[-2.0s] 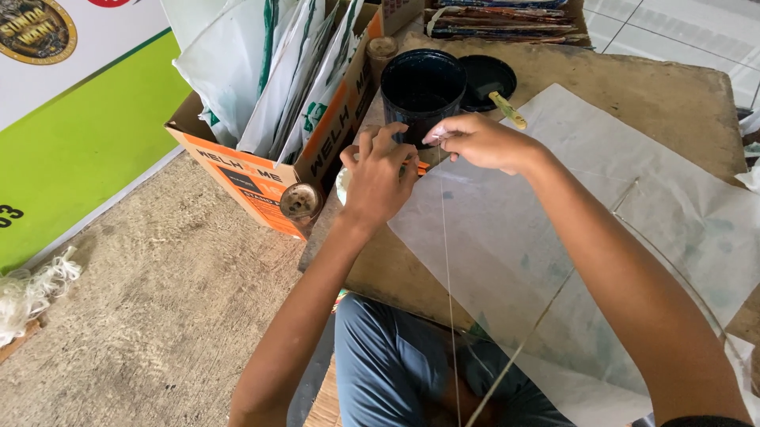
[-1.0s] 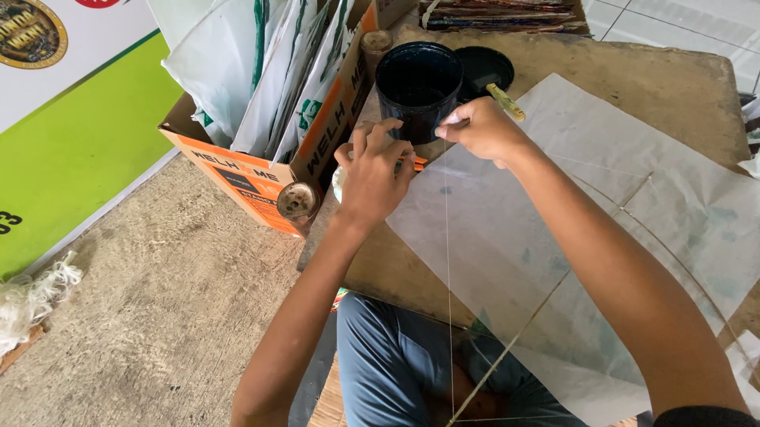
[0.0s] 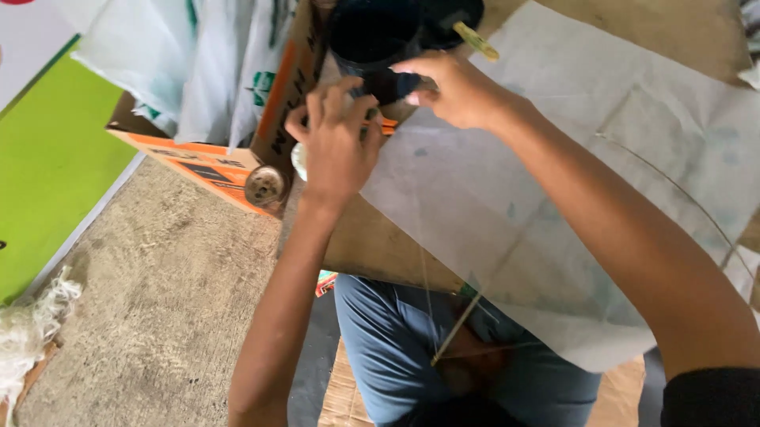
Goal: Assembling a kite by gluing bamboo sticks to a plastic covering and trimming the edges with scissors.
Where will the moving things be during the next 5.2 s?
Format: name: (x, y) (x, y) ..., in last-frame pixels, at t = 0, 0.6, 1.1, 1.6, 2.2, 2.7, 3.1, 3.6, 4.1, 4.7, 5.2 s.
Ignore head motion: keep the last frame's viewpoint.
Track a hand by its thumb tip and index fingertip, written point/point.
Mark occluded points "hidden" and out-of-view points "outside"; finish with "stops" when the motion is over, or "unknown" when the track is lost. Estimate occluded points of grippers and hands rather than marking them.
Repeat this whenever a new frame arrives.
bamboo kite frame with string: (544, 208) (545, 205) (539, 207) (556, 187) (565, 183) (568, 179) (557, 174) (694, 52) outside outside outside
left hand: (374, 118)/(374, 105) (505, 127)/(516, 118) (505, 107)/(509, 113) (503, 59)/(515, 63) (472, 89)/(472, 95) (453, 98)/(472, 102) (465, 94)/(467, 101) outside outside outside outside
right hand: (412, 95)/(394, 67) (650, 174)/(639, 140) (694, 180)/(676, 139) outside outside/(732, 22) (722, 64)/(672, 23) (691, 73)/(658, 39) unknown

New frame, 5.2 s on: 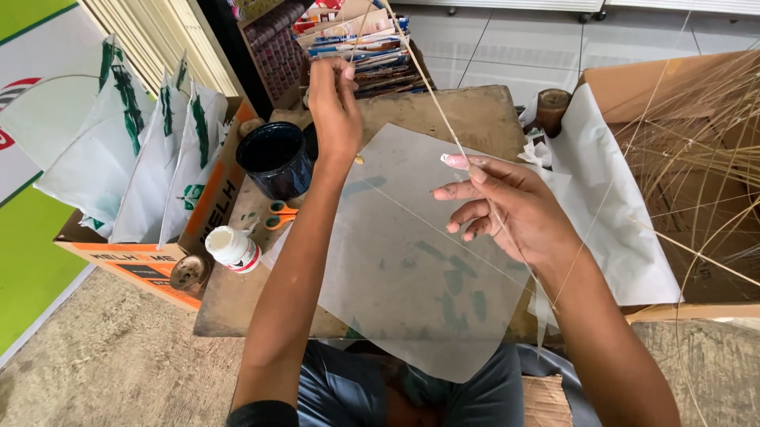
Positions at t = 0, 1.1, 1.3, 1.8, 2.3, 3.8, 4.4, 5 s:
bamboo kite frame with string: (442, 116) (421, 170) (424, 181) (435, 202) (430, 209) (421, 238) (423, 233) (421, 228)
left hand: (347, 72)/(352, 78) (180, 118)/(179, 107) (296, 144)/(294, 137) (334, 189)/(330, 176) (317, 177)/(320, 184) (326, 206)/(325, 207) (327, 204)/(328, 207) (320, 205)/(326, 204)
right hand: (473, 173)/(447, 160) (445, 232)/(438, 212) (439, 239)/(437, 216) (439, 242)/(441, 225) (433, 254)/(435, 226) (426, 281)/(426, 255) (426, 272)/(427, 249) (429, 270)/(426, 242)

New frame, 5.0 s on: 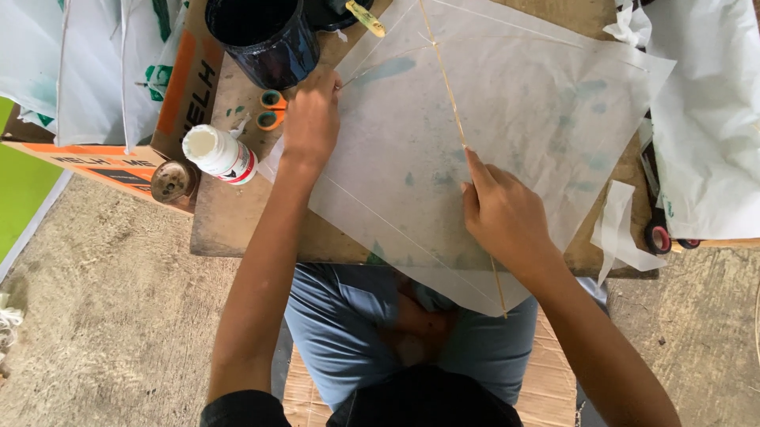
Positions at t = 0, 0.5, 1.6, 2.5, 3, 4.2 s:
bamboo kite frame with string: (461, 130) (457, 135) (455, 142) (460, 151) stops
left hand: (326, 96)/(334, 94) (325, 91)/(336, 87) (328, 102)/(337, 98) (347, 102)/(348, 96) (443, 98)/(437, 73) (443, 59)/(436, 25)
right hand: (469, 187)/(469, 150) (467, 189)/(467, 155) (466, 194)/(465, 163) (464, 198)/(465, 176) (457, 202)/(465, 176) (447, 204)/(461, 178)

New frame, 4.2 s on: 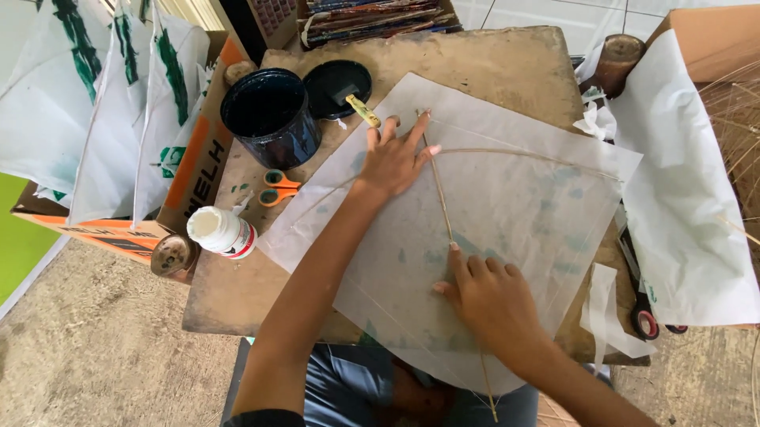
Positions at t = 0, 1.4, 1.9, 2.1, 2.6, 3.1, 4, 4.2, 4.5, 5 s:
bamboo kite frame with string: (449, 231) (452, 237) (455, 240) (455, 240) (455, 238) (454, 238) (459, 249) stops
translucent white plastic kite sheet: (451, 221) (451, 221) (451, 221) (451, 221) (451, 221) (451, 221) (451, 221) (457, 242) stops
left hand: (433, 146)/(426, 117) (400, 137)/(425, 100) (399, 142)/(425, 86) (403, 138)/(431, 91) (392, 138)/(436, 83) (401, 155)/(433, 108) (404, 154)/(442, 116) (397, 161)/(431, 114) (410, 186)/(443, 152) (405, 192)/(443, 156)
right hand: (440, 282)/(453, 256) (429, 172)/(432, 124) (431, 171)/(435, 122) (431, 170)/(440, 119) (430, 170)/(442, 119) (426, 172)/(440, 123) (448, 210)/(449, 166) (446, 224)/(452, 175) (439, 238)/(442, 179) (447, 286)/(458, 223)

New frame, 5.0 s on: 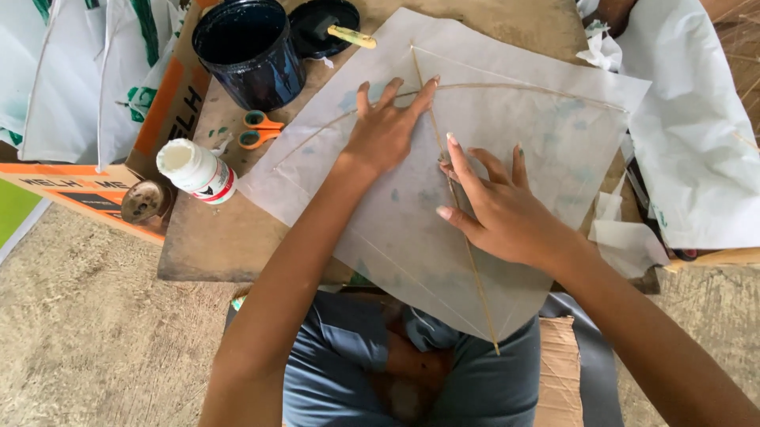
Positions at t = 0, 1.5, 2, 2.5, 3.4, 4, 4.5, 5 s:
bamboo kite frame with string: (451, 184) (453, 196) (453, 199) (458, 214) (451, 154) (476, 165) (484, 177) (494, 195)
translucent white plastic kite sheet: (446, 172) (446, 176) (448, 179) (452, 195) (446, 145) (467, 151) (475, 169) (481, 189)
left hand: (395, 126)/(436, 81) (431, 222)/(463, 185) (435, 225)/(467, 183) (446, 226)/(467, 182) (485, 203)/(478, 148) (501, 249)/(525, 229) (519, 254)/(522, 227) (514, 250)/(521, 220)
right hand: (442, 212)/(454, 138) (448, 289)/(482, 213) (461, 324)/(475, 262) (477, 398)/(500, 332) (535, 355)/(560, 300) (522, 314)/(546, 241) (528, 344)/(573, 272) (551, 376)/(600, 300)

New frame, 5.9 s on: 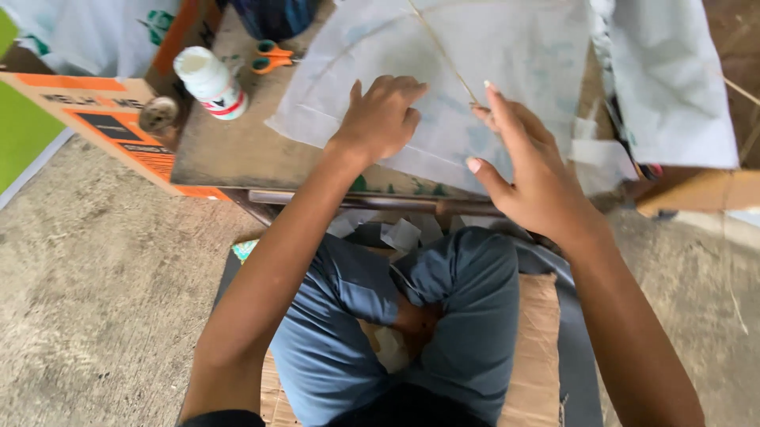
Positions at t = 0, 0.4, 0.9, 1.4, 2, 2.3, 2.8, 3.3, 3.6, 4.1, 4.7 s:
bamboo kite frame with string: (457, 74) (440, 63) (429, 48) (425, 44) (427, 47) (429, 46) (433, 47) (439, 50) (441, 51) (447, 55) (447, 55)
translucent white plastic kite sheet: (451, 71) (438, 63) (425, 49) (422, 45) (424, 48) (426, 47) (430, 48) (435, 51) (437, 52) (446, 57) (446, 57)
left hand: (409, 109)/(424, 87) (297, 117)/(303, 92) (299, 125)/(307, 95) (299, 126)/(306, 98) (284, 123)/(298, 96) (287, 126)/(301, 106) (293, 119)/(308, 94) (287, 129)/(303, 113) (278, 109)/(286, 90) (275, 88)/(283, 62) (307, 60)/(317, 38)
right hand: (471, 159)/(490, 85) (351, 124)/(329, 50) (312, 119)/(304, 47) (304, 124)/(312, 39) (305, 128)/(310, 40) (305, 128)/(310, 40) (306, 131)/(309, 40) (305, 128)/(308, 41) (307, 128)/(306, 43) (303, 122)/(294, 44) (374, 63)/outside

